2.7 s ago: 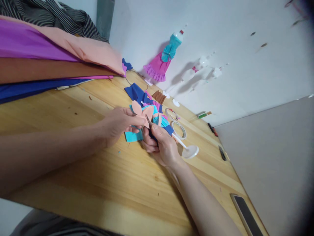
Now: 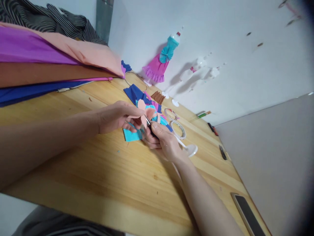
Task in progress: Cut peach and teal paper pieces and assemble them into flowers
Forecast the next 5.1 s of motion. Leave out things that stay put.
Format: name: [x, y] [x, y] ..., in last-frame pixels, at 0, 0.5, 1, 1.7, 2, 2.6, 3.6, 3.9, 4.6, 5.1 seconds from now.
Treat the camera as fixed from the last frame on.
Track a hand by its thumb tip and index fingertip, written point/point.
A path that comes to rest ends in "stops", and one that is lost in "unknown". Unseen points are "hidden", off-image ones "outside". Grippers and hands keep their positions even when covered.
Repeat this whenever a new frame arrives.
peach paper flower: [145, 115] [144, 114] [144, 115] [144, 116] [144, 116] [144, 116] [143, 116] [144, 116] [143, 114] [146, 121]
blue-handled thread snips: [149, 125] [149, 125] [148, 126] [148, 125] [148, 125] [148, 125] [148, 129] [148, 129] [166, 118] [165, 118]
left hand: [144, 114]/[145, 124] [144, 118]/[141, 121] [145, 121]/[140, 124] [144, 120]/[141, 124] [143, 120]/[141, 124] [144, 120]/[142, 125] [144, 123]/[145, 129] [144, 121]/[146, 128] [147, 118]/[146, 123] [148, 124]/[147, 129]
right hand: [150, 123]/[151, 135] [149, 123]/[149, 136] [149, 124]/[148, 136] [149, 125]/[150, 137] [149, 125]/[150, 138] [150, 124]/[148, 136] [148, 124]/[147, 136] [150, 123]/[147, 135] [158, 123]/[151, 122] [149, 122]/[148, 125]

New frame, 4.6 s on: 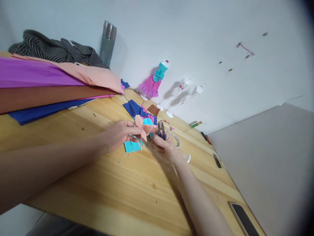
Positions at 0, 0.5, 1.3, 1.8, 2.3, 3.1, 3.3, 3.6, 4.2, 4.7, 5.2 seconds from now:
peach paper flower: [142, 128] [145, 134] [146, 134] [144, 137] [143, 139] stops
left hand: [146, 132]/[145, 136] [147, 137]/[146, 141] [148, 135]/[146, 141] [142, 114]/[146, 124] [150, 149]/[143, 143] [148, 141]/[144, 147] [149, 142]/[146, 147] [147, 140]/[143, 143] [147, 141]/[141, 146] [145, 142]/[141, 145] [143, 142]/[140, 144]
right hand: [155, 136]/[149, 134] [147, 136]/[146, 137] [150, 134]/[159, 140] [148, 136]/[157, 143] [147, 139]/[157, 145] [147, 139]/[159, 147] [147, 140]/[158, 147] [150, 137]/[154, 144] [147, 138]/[153, 143] [148, 138]/[154, 142] [151, 135]/[153, 143]

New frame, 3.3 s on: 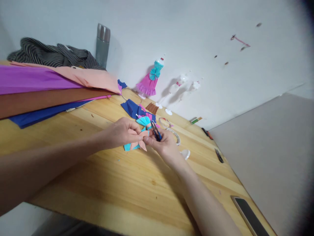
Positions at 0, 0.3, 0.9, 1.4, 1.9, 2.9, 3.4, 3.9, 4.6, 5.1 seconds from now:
left hand: [145, 139]/[142, 144] [143, 137]/[140, 141] [144, 138]/[138, 144] [142, 139]/[138, 142] [139, 139]/[137, 141] [143, 134]/[142, 139] [140, 136]/[140, 137] [143, 134]/[142, 138] [141, 136]/[139, 141] [140, 138]/[138, 141]
right hand: [143, 137]/[154, 143] [146, 134]/[150, 141] [143, 135]/[150, 140] [144, 134]/[150, 139] [147, 131]/[150, 139] [144, 134]/[147, 134] [142, 136]/[145, 139] [144, 132]/[148, 137] [145, 131]/[144, 130] [142, 135]/[148, 139]

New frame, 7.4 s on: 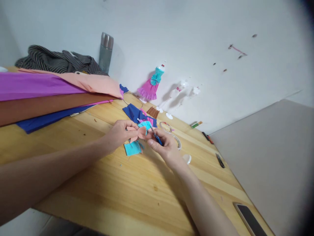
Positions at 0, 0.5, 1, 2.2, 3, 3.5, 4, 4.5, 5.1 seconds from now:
left hand: [140, 135]/[141, 134] [140, 135]/[140, 135] [140, 135]/[140, 133] [141, 131]/[139, 131] [144, 134]/[141, 133] [145, 134]/[143, 135] [146, 133]/[143, 133] [147, 134]/[144, 136] [147, 135]/[144, 136]

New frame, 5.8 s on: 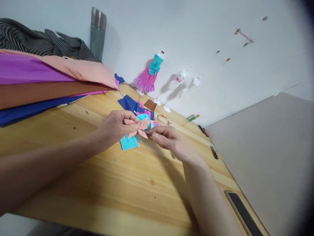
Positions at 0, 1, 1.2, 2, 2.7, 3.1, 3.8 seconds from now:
peach paper flower: [138, 127] [138, 128] [138, 127] [138, 127] [137, 120] stops
blue-handled thread snips: [149, 133] [156, 133] [156, 135] [147, 145] [149, 137] [150, 135] [147, 134]
left hand: [142, 128]/[139, 128] [144, 126]/[139, 127] [145, 127]/[140, 127] [142, 127]/[140, 127] [141, 120]/[137, 121] [142, 119]/[138, 119] [143, 118]/[137, 122]
right hand: [149, 134]/[152, 144] [141, 131]/[145, 136] [144, 132]/[145, 136] [144, 142]/[137, 136] [149, 129]/[140, 142] [150, 128]/[140, 139] [148, 129]/[140, 140]

